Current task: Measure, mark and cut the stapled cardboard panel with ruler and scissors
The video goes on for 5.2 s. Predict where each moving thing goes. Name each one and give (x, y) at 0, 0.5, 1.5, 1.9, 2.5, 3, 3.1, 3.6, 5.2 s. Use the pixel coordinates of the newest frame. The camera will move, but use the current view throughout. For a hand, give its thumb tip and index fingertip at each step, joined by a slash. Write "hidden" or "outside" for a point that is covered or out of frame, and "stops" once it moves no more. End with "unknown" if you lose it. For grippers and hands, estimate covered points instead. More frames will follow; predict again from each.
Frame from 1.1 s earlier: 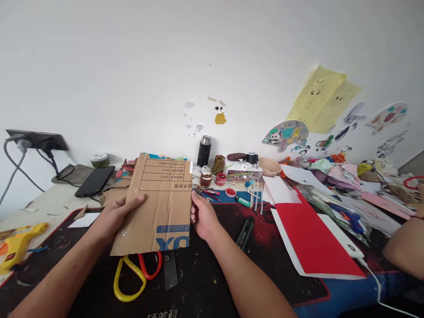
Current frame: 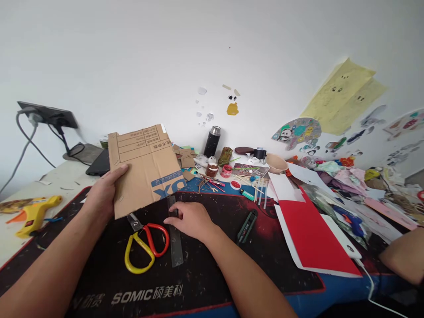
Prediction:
stapled brown cardboard panel: (143, 168) (145, 168) (143, 168) (138, 168) (130, 165) (127, 164) (126, 162) (120, 159) hidden
clear plastic ruler: (175, 233) (178, 228) (181, 226) (180, 215) (184, 213) (184, 190) (183, 194) (163, 194) (194, 232)
left hand: (131, 169)/(134, 166) (133, 167)/(133, 165) (132, 167)/(131, 164) (126, 167)/(126, 164) (118, 166)/(120, 161) (116, 166)/(117, 161) (116, 165)/(116, 161) (106, 163)/(106, 159) unknown
right hand: (163, 222)/(168, 212) (170, 223)/(182, 211) (187, 238)/(191, 235) (188, 219)/(192, 217) (192, 213)/(196, 213) (191, 191)/(194, 190) (187, 199)/(190, 199) (168, 198)/(172, 197) (201, 236)/(205, 235)

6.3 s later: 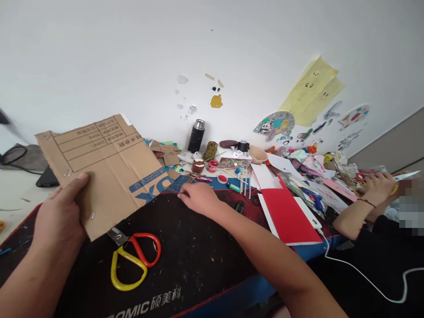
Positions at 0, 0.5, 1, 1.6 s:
stapled brown cardboard panel: (105, 171) (114, 175) (140, 190) (147, 192)
clear plastic ruler: (172, 194) (175, 219) (176, 229) (176, 229)
left hand: (92, 176)/(89, 169) (97, 177)/(93, 172) (124, 184)/(121, 183) (137, 187)/(128, 185)
right hand: (179, 194)/(182, 193) (164, 206)/(171, 211) (175, 175)/(178, 189) (183, 176)/(180, 190)

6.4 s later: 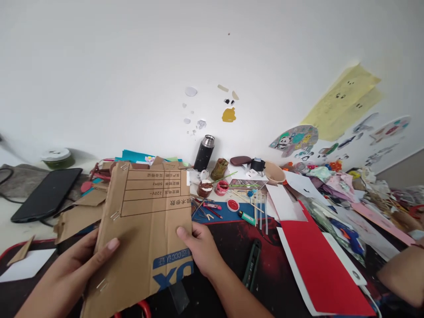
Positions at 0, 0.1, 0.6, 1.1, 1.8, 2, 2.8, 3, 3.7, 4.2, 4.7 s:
stapled brown cardboard panel: (146, 233) (143, 239) (140, 230) (130, 226) (136, 230) (142, 234) (128, 228) (127, 227) (118, 220) (134, 231) (143, 241)
left hand: (126, 247)/(124, 226) (126, 243)/(125, 224) (122, 235)/(121, 216) (116, 234)/(110, 214) (116, 241)/(118, 215) (122, 242)/(124, 217) (111, 234)/(109, 215) (108, 234)/(107, 216) (97, 230)/(95, 214) (114, 233)/(107, 215) (131, 248)/(127, 223)
right hand: (176, 230)/(170, 235) (173, 234)/(168, 239) (180, 235)/(182, 244) (190, 225)/(181, 239) (194, 217)/(183, 227) (194, 216)/(185, 231) (181, 230)/(178, 239) (180, 230)/(177, 240) (176, 244)/(177, 246) (183, 230)/(177, 243) (192, 213)/(177, 229)

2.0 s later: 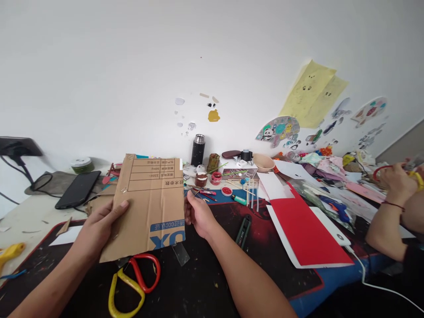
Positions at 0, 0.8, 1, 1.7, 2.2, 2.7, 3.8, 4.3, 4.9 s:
stapled brown cardboard panel: (148, 204) (138, 199) (137, 198) (130, 196) (143, 202) (150, 209) (159, 221) (153, 214) (147, 204)
left hand: (134, 203)/(135, 197) (126, 198)/(124, 194) (125, 197)/(123, 195) (117, 199)/(114, 193) (129, 202)/(122, 195) (140, 205)/(138, 199) (146, 213)/(146, 205) (142, 207)/(142, 200) (130, 200)/(132, 196)
right hand: (187, 189)/(182, 206) (177, 199)/(178, 212) (176, 199)/(177, 212) (173, 205)/(177, 215) (179, 198)/(177, 214) (186, 190)/(177, 206) (202, 182)/(184, 186) (192, 186)/(179, 193) (181, 194)/(171, 202)

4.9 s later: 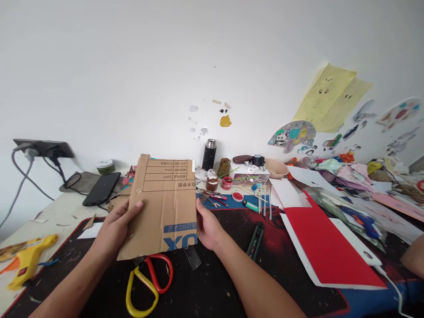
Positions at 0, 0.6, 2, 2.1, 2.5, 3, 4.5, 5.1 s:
stapled brown cardboard panel: (162, 205) (156, 199) (153, 198) (153, 199) (155, 199) (157, 199) (161, 201) (147, 191)
left hand: (149, 201)/(149, 197) (142, 198)/(140, 196) (141, 197)/(138, 193) (142, 198)/(138, 193) (143, 197)/(141, 195) (142, 197)/(143, 196) (147, 199)/(145, 197) (139, 196)/(134, 194)
right hand: (194, 197)/(184, 204) (190, 200)/(184, 215) (189, 201)/(185, 216) (189, 201)/(185, 217) (189, 200)/(185, 219) (190, 198)/(185, 218) (193, 195)/(184, 213) (185, 205)/(190, 221)

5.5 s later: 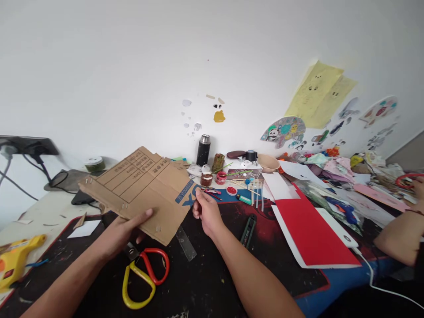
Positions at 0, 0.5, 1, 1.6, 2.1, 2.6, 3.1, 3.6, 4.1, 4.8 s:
stapled brown cardboard panel: (142, 192) (111, 185) (116, 186) (126, 188) (126, 186) (127, 186) (129, 187) (127, 187) (126, 186) (136, 186)
left hand: (154, 208)/(146, 213) (142, 197)/(144, 184) (143, 198)/(145, 183) (151, 202)/(152, 191) (153, 203)/(147, 191) (152, 202)/(149, 193) (153, 205)/(149, 192) (152, 203)/(148, 191) (151, 204)/(148, 192) (154, 208)/(152, 205)
right hand: (194, 188)/(196, 202) (179, 201)/(172, 213) (178, 203)/(171, 215) (175, 204)/(180, 220) (180, 199)/(180, 215) (186, 195)/(186, 213) (185, 195)/(186, 212) (185, 195)/(185, 214) (183, 196)/(184, 214) (191, 192)/(188, 208)

